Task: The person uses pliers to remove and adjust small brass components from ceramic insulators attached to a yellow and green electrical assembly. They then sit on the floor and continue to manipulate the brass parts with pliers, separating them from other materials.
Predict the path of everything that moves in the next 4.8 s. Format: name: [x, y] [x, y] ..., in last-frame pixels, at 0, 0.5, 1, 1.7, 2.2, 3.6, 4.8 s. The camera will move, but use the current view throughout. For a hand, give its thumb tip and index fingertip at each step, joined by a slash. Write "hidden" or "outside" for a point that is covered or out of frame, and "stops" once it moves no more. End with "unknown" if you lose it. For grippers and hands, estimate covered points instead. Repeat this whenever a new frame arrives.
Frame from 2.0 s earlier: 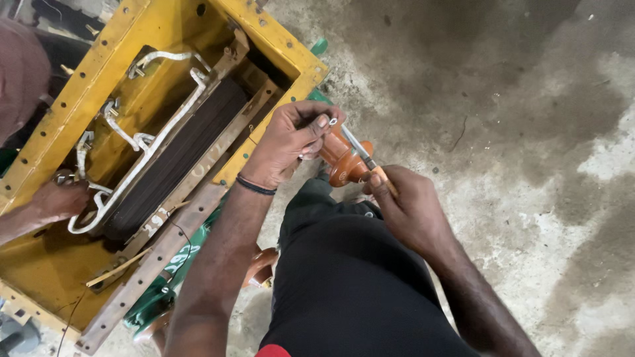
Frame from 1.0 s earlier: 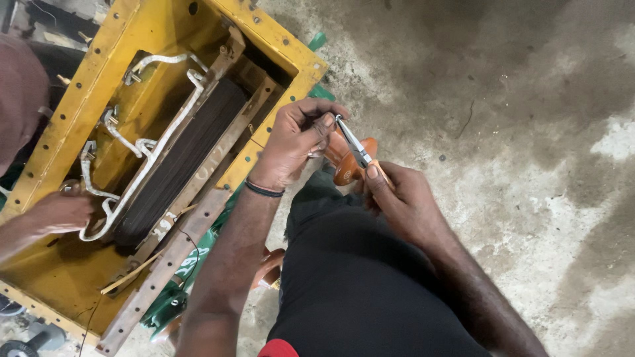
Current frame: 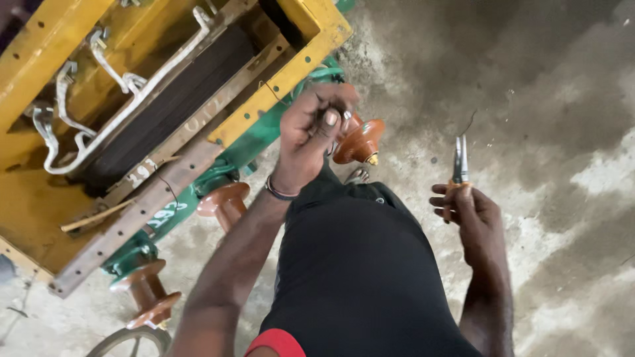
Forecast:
orange-handled needle-nose pliers: [460, 171] [421, 174] [386, 154] [366, 130] [382, 113] [405, 216] [240, 288]
brass terminal rod: [161, 325] [161, 325] [161, 325] [161, 325] [161, 325] [163, 329] outside
thin wire with looped end: [346, 115] [351, 125] [346, 133] [316, 125] [308, 125] [236, 145] [236, 145]
left hand: [335, 115]/[347, 101] [348, 136]/[349, 125] [331, 140]/[334, 139] [319, 131]/[306, 120] [316, 135]/[308, 126] [171, 321]/[168, 325] outside
right hand: [463, 186]/[442, 192] [423, 192]/[416, 180] [388, 169]/[384, 158] [366, 133]/[373, 131] [377, 115]/[386, 111] [384, 212]/[389, 205] [236, 298]/[241, 295]

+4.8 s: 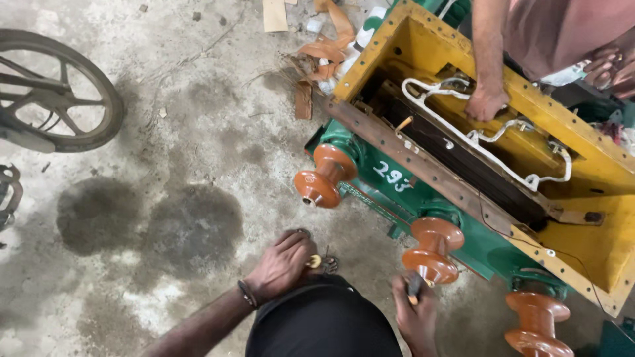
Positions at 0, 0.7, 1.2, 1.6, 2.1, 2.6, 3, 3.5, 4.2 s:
orange-handled needle-nose pliers: [415, 288] [404, 270] [402, 238] [411, 232] [442, 235] [438, 235] [433, 224] [439, 222] [461, 198]
brass terminal rod: [313, 262] [373, 256] [374, 198] [386, 186] [413, 181] [416, 182] [408, 171] [397, 169] [417, 136]
left hand: [315, 270]/[313, 252] [363, 257]/[362, 251] [364, 194]/[360, 183] [382, 174]/[376, 165] [407, 184]/[400, 157] [404, 181]/[397, 161] [396, 173]/[407, 153] [386, 160]/[386, 154] [422, 156]/[430, 145]
right hand: [396, 285]/[394, 286] [379, 265]/[383, 259] [377, 217]/[387, 211] [389, 204]/[402, 201] [418, 201]/[433, 200] [417, 198]/[433, 197] [413, 189]/[428, 187] [418, 187]/[433, 185] [424, 172]/[438, 167]

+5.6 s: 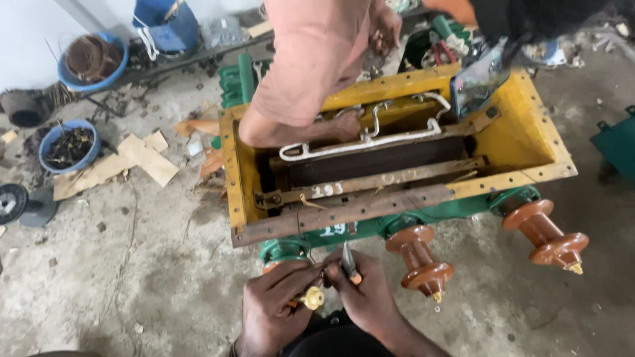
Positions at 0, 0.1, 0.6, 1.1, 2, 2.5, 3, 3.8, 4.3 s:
orange-handled needle-nose pliers: [350, 266] [350, 267] [362, 269] [325, 273] [314, 282] [308, 279] [304, 278] stops
brass terminal rod: [312, 297] [311, 290] [324, 301] [280, 320] [265, 308] [265, 314] [262, 310] [261, 307] [261, 312]
thin wire with looped end: [310, 253] [310, 252] [318, 260] [289, 262] [278, 259] [276, 258] [274, 257] [275, 255] [276, 268]
left hand: [312, 290]/[316, 267] [313, 289]/[314, 267] [321, 301]/[322, 279] [273, 315]/[282, 291] [259, 297]/[273, 286] [260, 307]/[271, 288] [259, 308]/[269, 284] [268, 301]/[269, 283] [263, 313]/[269, 291]
right hand: [330, 265]/[327, 272] [330, 271]/[326, 269] [341, 277]/[338, 272] [310, 278]/[307, 289] [297, 289]/[295, 285] [294, 282]/[292, 292] [288, 281]/[289, 289] stops

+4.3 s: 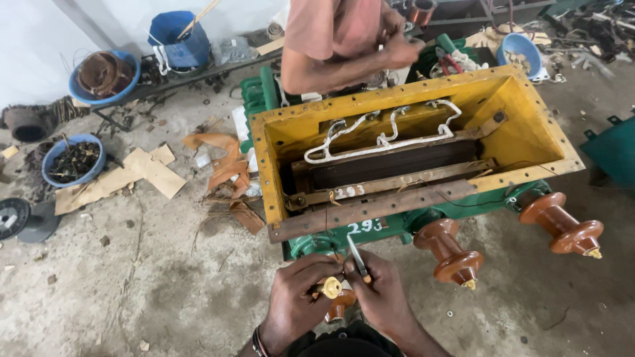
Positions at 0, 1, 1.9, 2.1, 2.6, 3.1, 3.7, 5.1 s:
orange-handled needle-nose pliers: [359, 262] [372, 250] [360, 253] [361, 248] [360, 248] [361, 246] [356, 250] [415, 302]
brass terminal rod: [329, 288] [331, 256] [332, 253] [332, 251] [335, 253] [332, 255] [331, 256] [312, 248]
thin wire with looped end: [333, 250] [336, 237] [336, 228] [336, 225] [336, 225] [340, 229] [336, 229] [325, 223]
left hand: [330, 290]/[337, 267] [330, 267]/[328, 247] [329, 256]/[322, 247] [322, 256]/[321, 249] [316, 261]/[322, 247] [317, 266]/[316, 256] [318, 263]/[319, 253] [307, 261]/[317, 235]
right hand: [348, 265]/[346, 270] [350, 255]/[350, 253] [348, 245]/[351, 248] [350, 248]/[351, 252] [348, 249]/[350, 256] [350, 246]/[351, 254] [345, 248]/[348, 254] [416, 280]/[399, 286]

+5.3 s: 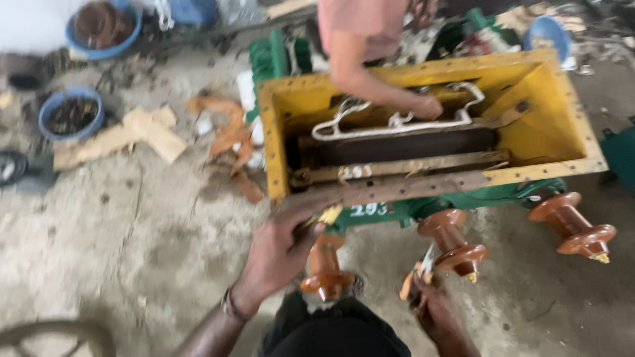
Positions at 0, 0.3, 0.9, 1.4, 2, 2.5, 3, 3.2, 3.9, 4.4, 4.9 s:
orange-handled needle-nose pliers: [421, 270] [432, 233] [360, 232] [351, 225] [355, 238] [355, 257] [381, 252] [364, 248] [362, 243] [361, 240] [366, 247]
brass terminal rod: [327, 215] [327, 211] [322, 217] [322, 219] [329, 233] [328, 240] [333, 239] [333, 243] [328, 243] [325, 243] [342, 247]
thin wire with looped end: [333, 200] [332, 192] [328, 198] [330, 200] [342, 208] [341, 210] [340, 214] [340, 216] hidden hidden [347, 217]
left hand: [318, 228]/[326, 200] [323, 223]/[331, 195] [320, 230]/[328, 201] [318, 233]/[325, 209] [319, 239]/[319, 258] [315, 249]/[321, 245] [324, 252]/[316, 245] [328, 250]/[322, 246] unknown
right hand: [419, 269]/[416, 267] [421, 244]/[418, 238] [359, 240]/[359, 232] [343, 232]/[344, 220] [349, 235]/[352, 221] [367, 273]/[365, 255] [378, 265]/[373, 238] [361, 250]/[360, 228] unknown

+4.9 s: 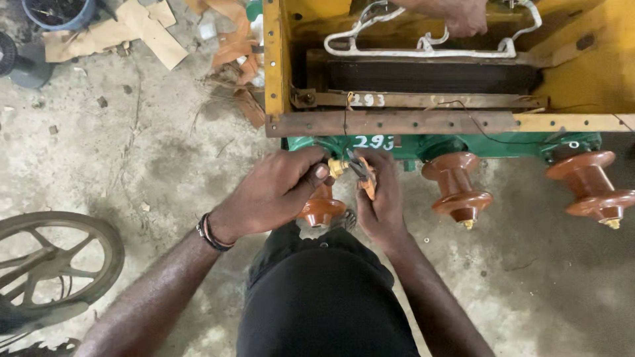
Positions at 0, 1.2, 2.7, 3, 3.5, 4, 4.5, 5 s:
orange-handled needle-nose pliers: [363, 175] [352, 195] [361, 238] [385, 251] [471, 263] [482, 229] [506, 299] [565, 302]
brass terminal rod: [335, 168] [324, 188] [330, 232] [300, 250] [285, 222] hidden hidden hidden
brass terminal rod: [468, 224] [468, 224] [468, 224] [468, 224] [468, 224] [468, 220] [493, 259] [547, 287]
thin wire with looped end: [346, 134] [339, 159] [342, 175] [313, 214] [289, 173] [297, 169] [307, 164] [307, 164]
left hand: [324, 171]/[326, 171] [323, 196]/[314, 210] [333, 236]/[330, 238] [306, 251]/[302, 247] [290, 223]/[287, 214] [289, 225]/[291, 220] [444, 276]/[462, 262] [513, 279]/[520, 272]
right hand: [360, 179]/[363, 153] [348, 198]/[357, 182] [368, 248]/[372, 230] [389, 259]/[389, 244] [451, 250]/[449, 250] [461, 220]/[464, 226] [490, 278]/[496, 281] [532, 292]/[528, 283]

